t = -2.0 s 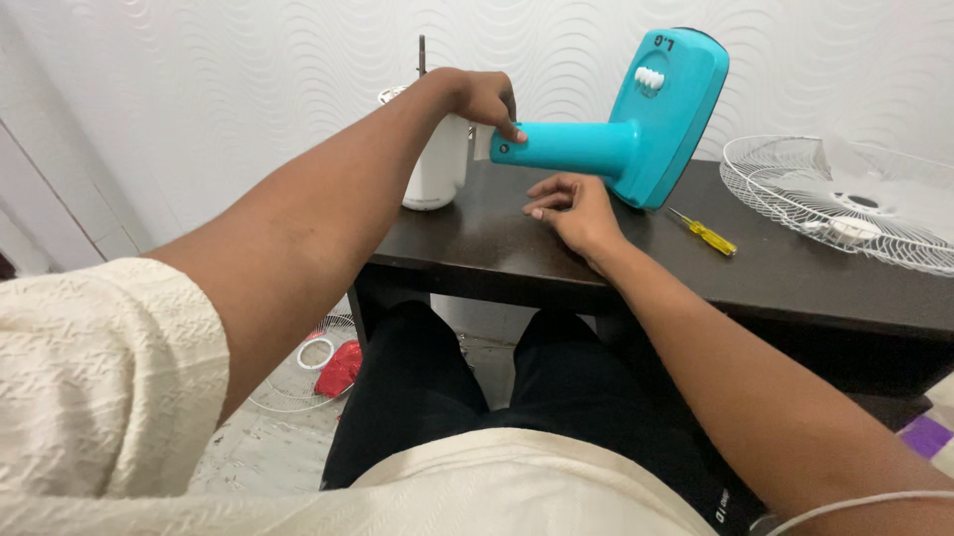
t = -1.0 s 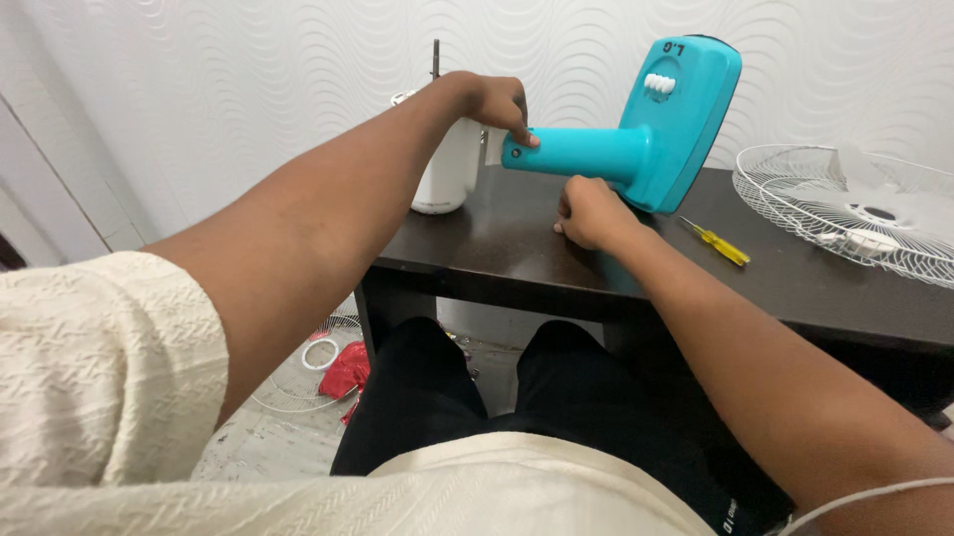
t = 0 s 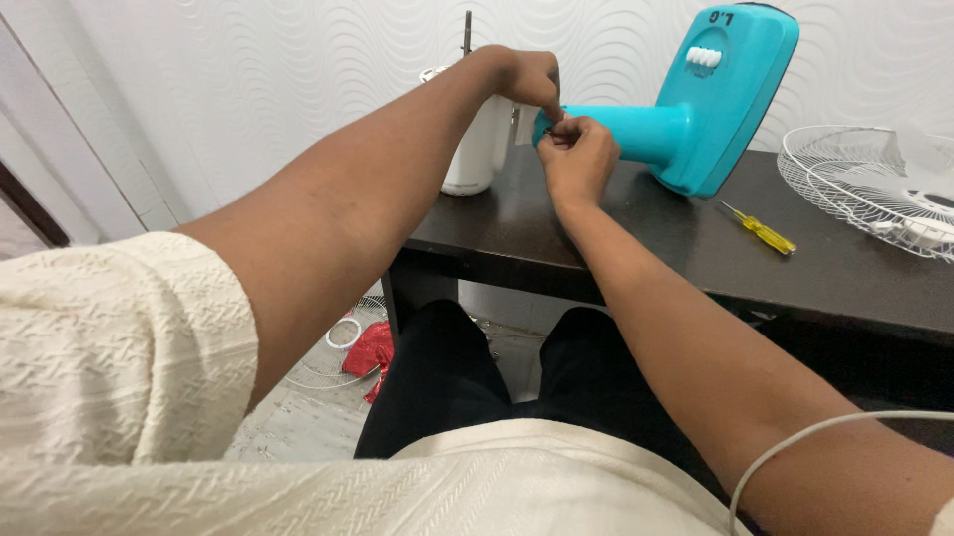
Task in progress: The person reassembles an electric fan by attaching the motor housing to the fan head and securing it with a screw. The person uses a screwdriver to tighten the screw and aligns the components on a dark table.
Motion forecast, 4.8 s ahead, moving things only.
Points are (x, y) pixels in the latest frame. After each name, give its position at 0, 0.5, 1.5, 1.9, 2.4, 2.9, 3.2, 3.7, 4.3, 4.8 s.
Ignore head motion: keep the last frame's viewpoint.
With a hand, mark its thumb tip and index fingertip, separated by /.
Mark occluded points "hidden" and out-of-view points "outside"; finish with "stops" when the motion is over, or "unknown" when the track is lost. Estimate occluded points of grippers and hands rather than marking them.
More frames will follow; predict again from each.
right hand: (547, 138)/(555, 133) (548, 136)/(555, 133) (551, 133)/(556, 131) (546, 133)/(558, 133) (546, 137)/(556, 134) (546, 129)/(563, 130) (550, 133)/(556, 131) (546, 134)/(557, 138) (551, 146)/(560, 153) (618, 197)/(623, 194)

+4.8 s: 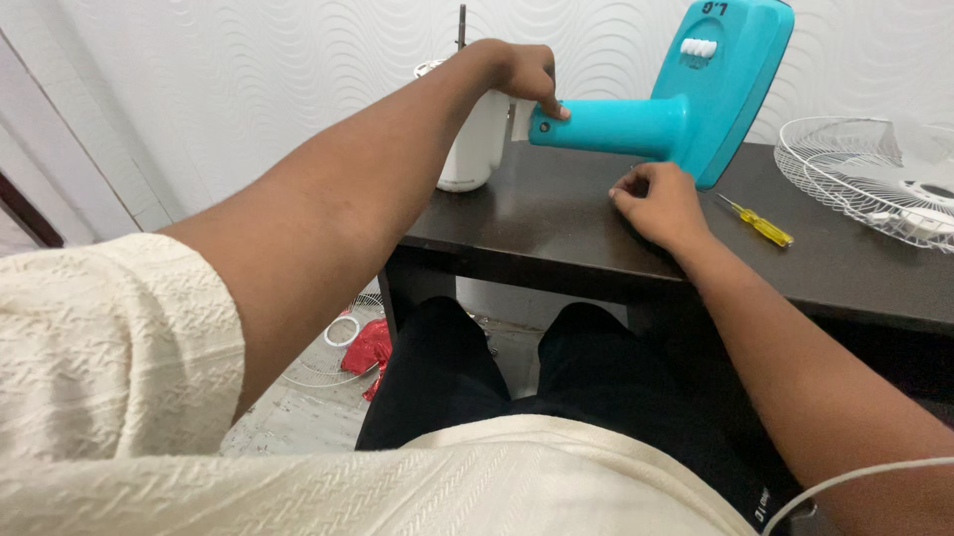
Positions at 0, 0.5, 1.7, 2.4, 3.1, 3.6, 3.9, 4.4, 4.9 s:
small dark metal nut: hidden hidden (544, 127) (546, 130) (504, 184) (523, 159) (535, 142) (569, 119) (545, 127)
right hand: (616, 193)/(621, 191) (583, 181)/(622, 168) (547, 131)/(554, 126) (549, 137)/(554, 129) (514, 190)/(516, 172) (526, 189)/(519, 183) (538, 149)/(540, 143) (571, 122)/(575, 120) (546, 134)/(552, 130)

